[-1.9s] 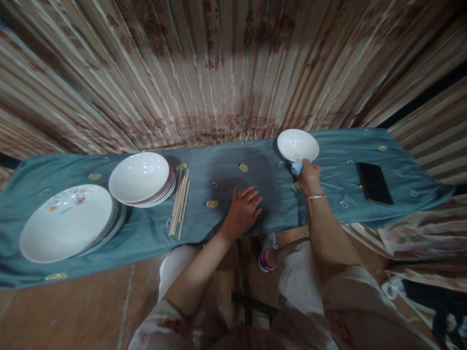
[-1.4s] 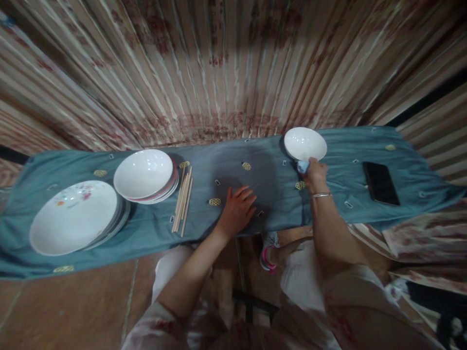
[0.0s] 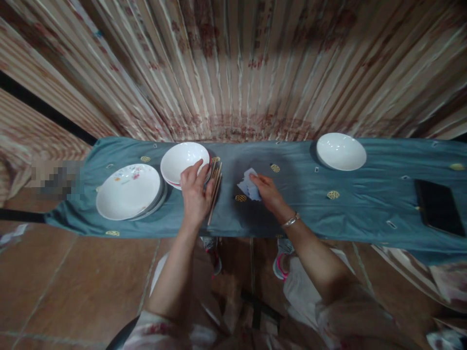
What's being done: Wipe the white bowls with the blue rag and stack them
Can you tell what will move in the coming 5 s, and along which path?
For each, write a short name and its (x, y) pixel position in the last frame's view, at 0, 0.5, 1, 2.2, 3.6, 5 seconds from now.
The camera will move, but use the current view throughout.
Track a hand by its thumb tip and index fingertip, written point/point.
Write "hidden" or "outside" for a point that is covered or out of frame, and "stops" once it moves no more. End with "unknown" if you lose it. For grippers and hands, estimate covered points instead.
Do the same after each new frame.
blue rag: (249, 185) (246, 185) (242, 186) (265, 186) (260, 168) (274, 185)
white bowl with red flower: (185, 161) (186, 163) (187, 165) (246, 170) (254, 177) (253, 180)
left hand: (212, 178)/(210, 165) (199, 178)/(203, 176) (199, 182)/(204, 177) (252, 191)/(258, 188) (255, 184)/(251, 178) (258, 195)/(266, 193)
right hand: (247, 174)/(249, 183) (242, 175)/(244, 181) (237, 174)/(241, 183) (262, 164)/(260, 175) (259, 176)/(249, 159) (269, 165)/(265, 159)

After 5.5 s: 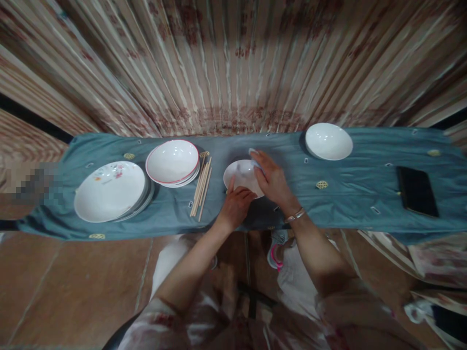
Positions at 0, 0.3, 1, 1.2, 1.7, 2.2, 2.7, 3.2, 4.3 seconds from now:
blue rag: (254, 158) (244, 171) (244, 176) (241, 183) (238, 183) (236, 180) (252, 174) (257, 165) (240, 166)
white bowl with red flower: (244, 179) (242, 181) (246, 182) (247, 181) (247, 178) (242, 174) (244, 175) (249, 179) (254, 180)
left hand: (250, 198)/(259, 199) (249, 203)/(256, 201) (230, 188)/(230, 186) (232, 187)/(231, 188) (234, 181)/(235, 180) (234, 181)/(232, 181) (239, 185)/(228, 169) (243, 186)/(237, 173) (242, 185)/(238, 172)
right hand: (255, 168)/(249, 154) (245, 180)/(239, 169) (243, 192)/(242, 191) (234, 207)/(233, 192) (239, 194)/(231, 191) (236, 191)/(226, 191) (255, 185)/(247, 186) (254, 173)/(249, 163) (241, 181)/(231, 170)

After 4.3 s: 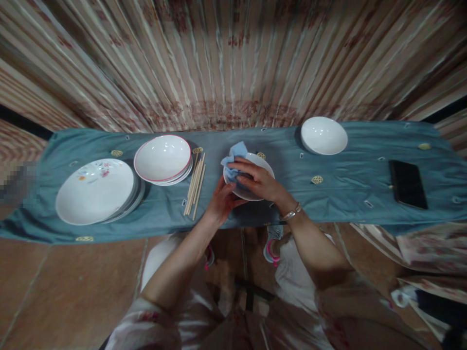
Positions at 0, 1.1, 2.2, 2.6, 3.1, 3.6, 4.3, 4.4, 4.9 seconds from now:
blue rag: (234, 162) (239, 186) (249, 177) (249, 168) (250, 164) (249, 160) (235, 162) (234, 163) (237, 178)
right hand: (236, 178)/(225, 167) (238, 194)/(238, 198) (251, 185)/(252, 190) (252, 175)/(251, 180) (250, 171)/(245, 176) (246, 171)/(239, 164) (240, 179)/(226, 168) (238, 180)/(225, 171) (243, 188)/(233, 189)

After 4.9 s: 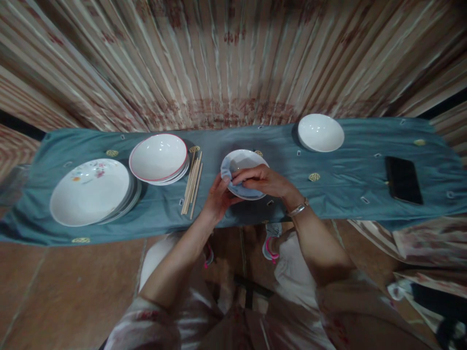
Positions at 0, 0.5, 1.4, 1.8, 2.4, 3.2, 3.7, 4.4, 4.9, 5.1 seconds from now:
blue rag: (233, 177) (243, 180) (233, 168) (232, 176) (237, 162) (253, 163) (252, 172) (250, 178) (234, 189) (235, 192)
white bowl with red flower: (245, 174) (246, 175) (245, 173) (246, 173) (251, 179) (244, 172) (237, 165) (233, 162) (234, 162) (240, 165)
left hand: (231, 175)/(234, 172) (235, 179)/(231, 170) (231, 175)/(231, 167) (229, 174)/(233, 169) (236, 178)/(236, 171) (235, 177)/(230, 167) (229, 173)/(221, 160) (225, 168)/(218, 158) (223, 166)/(219, 157) (227, 169)/(225, 161)
right hand: (240, 187)/(230, 188) (249, 184)/(246, 191) (234, 181)/(225, 179) (234, 184)/(224, 178) (240, 169)/(231, 159) (256, 159)/(253, 151) (257, 161)/(257, 165) (251, 167)/(251, 174) (231, 181)/(227, 178) (230, 180)/(223, 176)

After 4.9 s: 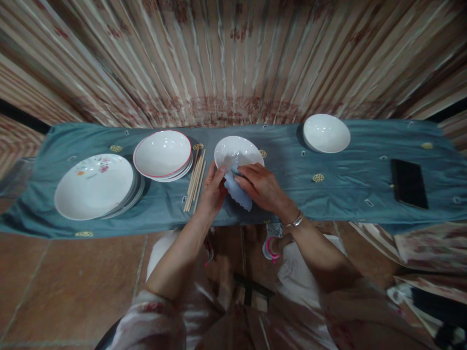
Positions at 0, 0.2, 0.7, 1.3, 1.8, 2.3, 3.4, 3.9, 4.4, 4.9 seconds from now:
blue rag: (238, 188) (238, 190) (243, 177) (253, 165) (257, 165) (242, 172) (257, 176) (257, 172) (277, 142) (270, 142)
white bowl with red flower: (239, 160) (244, 163) (258, 171) (256, 178) (250, 170) (246, 167) (246, 171) (249, 171) (251, 169) (244, 157)
left hand: (227, 164)/(223, 154) (231, 167)/(229, 159) (240, 173)/(242, 166) (246, 177)/(245, 166) (239, 174)/(236, 163) (236, 171)/(232, 161) (242, 178)/(225, 152) (250, 178)/(247, 177) (249, 173)/(245, 155) (240, 157)/(237, 159)
right hand: (235, 179)/(231, 176) (234, 179)/(227, 174) (241, 168)/(235, 163) (254, 158)/(250, 152) (260, 161)/(253, 161) (237, 181)/(235, 177) (252, 183)/(250, 185) (251, 177)/(247, 170) (286, 135)/(285, 141) (271, 149)/(268, 135)

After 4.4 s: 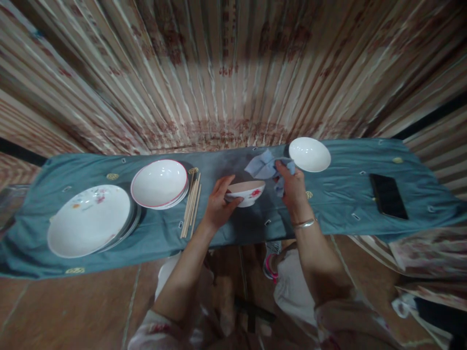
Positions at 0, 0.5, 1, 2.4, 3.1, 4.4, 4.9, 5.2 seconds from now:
blue rag: (267, 167) (261, 169) (242, 178) (251, 180) (245, 177) (244, 177) (249, 184) (243, 183)
white bowl with red flower: (245, 193) (238, 183) (235, 186) (238, 187) (236, 188) (235, 189) (238, 192) (235, 197)
left hand: (243, 197)/(239, 180) (234, 184)/(232, 185) (232, 188)/(230, 188) (226, 189)/(231, 191) (228, 188)/(231, 190) (228, 191)/(231, 193) (235, 197)/(238, 198) (233, 192)/(235, 187)
right hand: (274, 162)/(274, 167) (262, 176)/(258, 163) (245, 185)/(236, 170) (254, 174)/(247, 168) (249, 182)/(242, 167) (247, 180)/(239, 168) (251, 178)/(243, 172) (246, 186)/(237, 175)

